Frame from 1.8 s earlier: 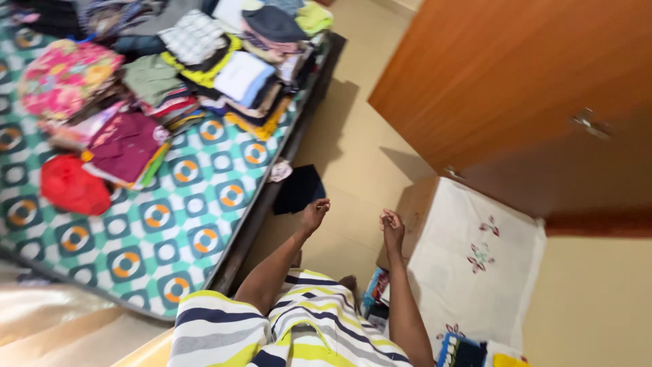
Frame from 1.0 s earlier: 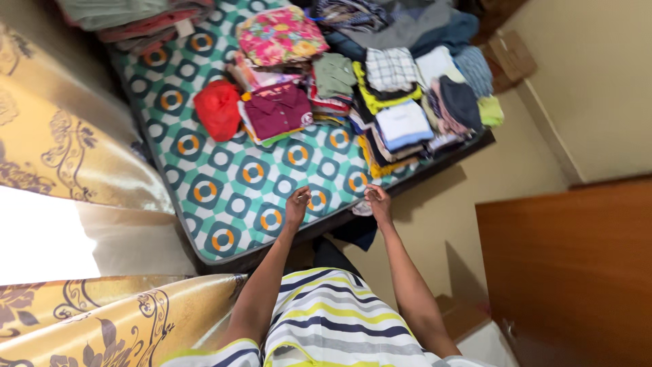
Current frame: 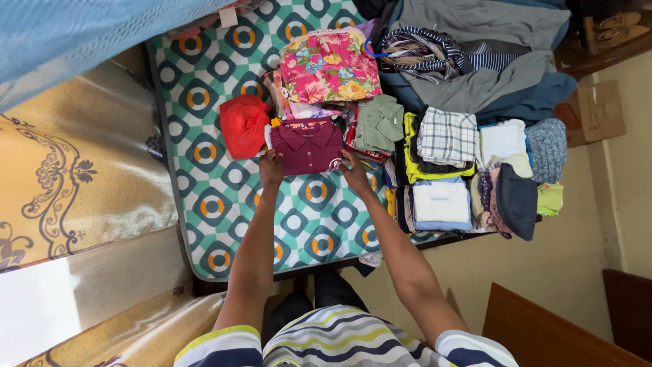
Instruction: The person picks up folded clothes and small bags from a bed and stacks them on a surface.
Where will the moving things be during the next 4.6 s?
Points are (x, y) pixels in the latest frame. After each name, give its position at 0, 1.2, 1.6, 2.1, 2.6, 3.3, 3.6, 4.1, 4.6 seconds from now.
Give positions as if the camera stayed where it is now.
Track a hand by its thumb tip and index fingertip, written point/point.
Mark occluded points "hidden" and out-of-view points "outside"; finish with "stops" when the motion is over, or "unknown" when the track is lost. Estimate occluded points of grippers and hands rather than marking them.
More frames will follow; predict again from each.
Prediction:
folded maroon polo shirt: (308, 148) (304, 145) (304, 145) (302, 145) (309, 145) (312, 162) (320, 184) (344, 221) (363, 285)
left hand: (279, 151)/(274, 146) (273, 164)/(268, 163) (278, 169)/(275, 169) (268, 161)/(265, 159) (268, 154)/(266, 147) (284, 169)/(289, 156) (291, 187)/(295, 172) (317, 203)/(323, 195) (347, 254)/(354, 246)
right hand: (337, 163)/(340, 146) (331, 158)/(338, 138) (334, 165)/(338, 158) (336, 155)/(337, 153) (328, 140)/(334, 136) (340, 170)/(336, 155) (346, 182)/(341, 176) (373, 226)/(374, 211) (392, 303)/(399, 288)

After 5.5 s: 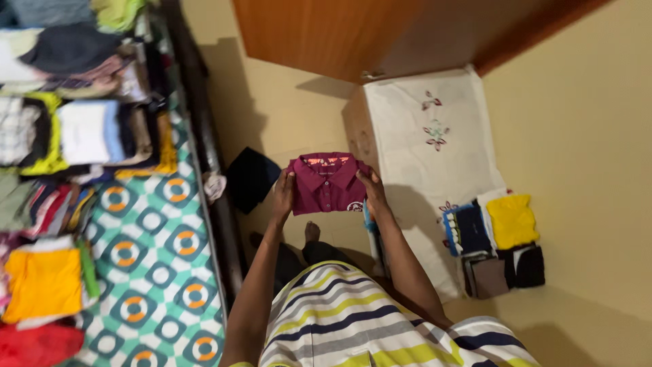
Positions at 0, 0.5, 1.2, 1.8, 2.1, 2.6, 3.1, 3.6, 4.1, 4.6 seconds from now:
folded maroon polo shirt: (327, 183) (381, 200) (418, 230) (457, 238) (466, 236) (460, 235) (463, 235) (466, 230) stops
left hand: (292, 173)/(296, 173) (368, 179)/(367, 181) (412, 211)/(422, 199) (459, 218)/(468, 209) (471, 215)/(479, 209) (471, 216)/(481, 204) (465, 215)/(473, 210) (455, 229)/(464, 220) (451, 211)/(459, 205) (411, 177)/(416, 167)
right hand: (358, 171)/(358, 163) (419, 198)/(419, 197) (458, 240)/(454, 241) (501, 252)/(494, 250) (505, 248)/(496, 251) (490, 246)/(485, 248) (493, 245)/(502, 244) (479, 236)/(492, 227) (462, 217)/(471, 206) (433, 175)/(433, 167)

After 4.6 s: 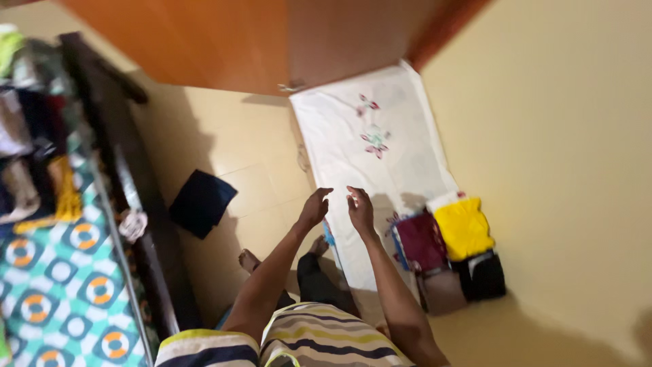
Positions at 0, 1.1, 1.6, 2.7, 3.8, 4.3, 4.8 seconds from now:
left hand: (326, 200)/(331, 188) (109, 259)/(102, 247) (27, 328)/(15, 325) outside outside outside outside
right hand: (348, 196)/(347, 187) (123, 234)/(113, 225) (10, 291)/outside outside outside outside outside

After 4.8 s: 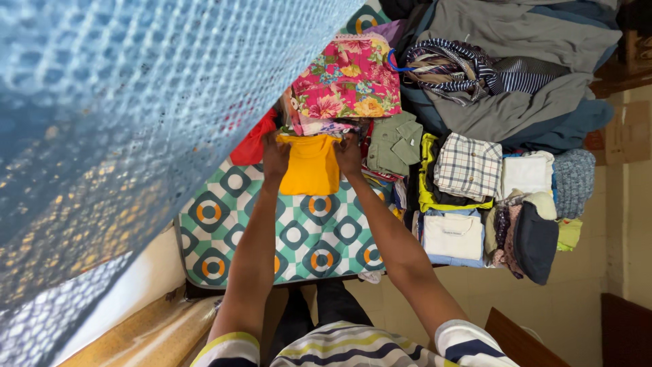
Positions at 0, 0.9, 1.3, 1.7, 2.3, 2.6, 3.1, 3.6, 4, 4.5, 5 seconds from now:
folded orange-yellow shirt: (310, 164) (312, 166) (308, 167) (314, 187) (348, 233) (365, 262) (392, 346) outside outside outside outside
left hand: (287, 145)/(278, 132) (295, 164)/(280, 153) (294, 162)/(287, 150) (303, 187)/(304, 175) (320, 216)/(329, 207) (344, 242)/(349, 234) (380, 316)/(397, 301) outside outside outside outside
right hand: (332, 140)/(342, 134) (321, 155)/(336, 143) (323, 157)/(324, 151) (335, 184)/(335, 171) (377, 235)/(376, 222) (395, 278)/(399, 264) outside/(423, 359) outside outside outside outside

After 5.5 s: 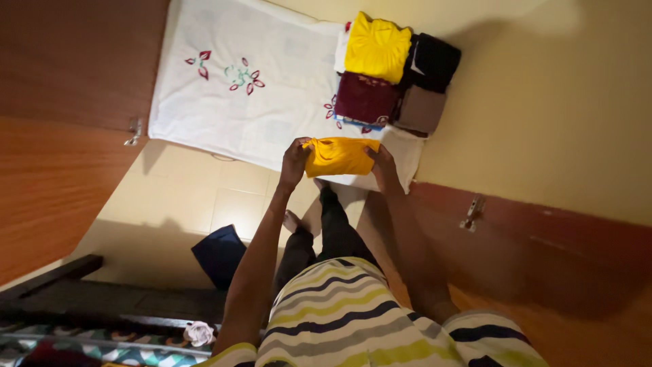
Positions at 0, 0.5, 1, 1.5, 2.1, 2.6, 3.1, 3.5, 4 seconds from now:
folded orange-yellow shirt: (340, 156) (370, 121) (371, 98) (369, 101) stops
left hand: (311, 146)/(311, 143) (346, 106)/(344, 103) (356, 80)/(349, 67) (354, 100)/(342, 86) (361, 106)/(364, 85) (353, 120)/(352, 96) (314, 137)/(302, 118) (259, 201)/(243, 191) (222, 302)/(204, 302)
right hand: (369, 148)/(365, 141) (396, 111)/(391, 110) (394, 87)/(390, 88) (386, 90)/(385, 87) (368, 106)/(376, 83) (364, 112)/(368, 90) (315, 128)/(310, 114) (261, 195)/(250, 190) (216, 287)/(204, 284)

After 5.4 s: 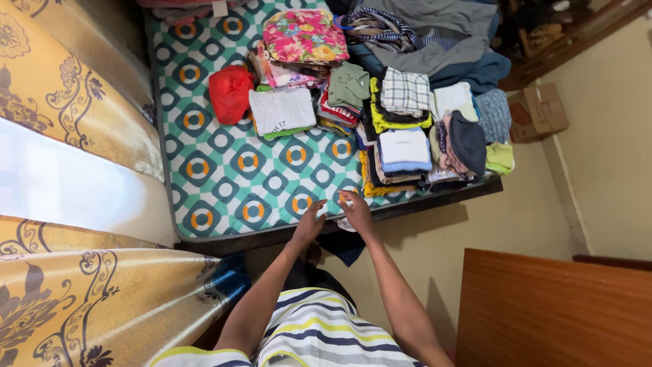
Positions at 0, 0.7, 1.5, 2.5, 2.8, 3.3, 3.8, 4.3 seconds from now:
folded light grey T-shirt with lettering: (282, 110) (282, 110) (283, 112) (303, 141) (324, 164) (360, 205) (377, 266) (387, 341)
left hand: (326, 216)/(326, 200) (301, 152)/(293, 139) (266, 116)/(264, 118) (279, 143)/(284, 134) (300, 161)/(307, 149) (344, 176)/(345, 174) (372, 237)/(380, 232) (399, 317)/(405, 317)
right hand: (339, 202)/(340, 191) (311, 146)/(313, 133) (309, 112)/(315, 110) (328, 151)/(325, 145) (351, 161)/(346, 162) (383, 212)/(382, 209) (403, 286)/(402, 281) outside

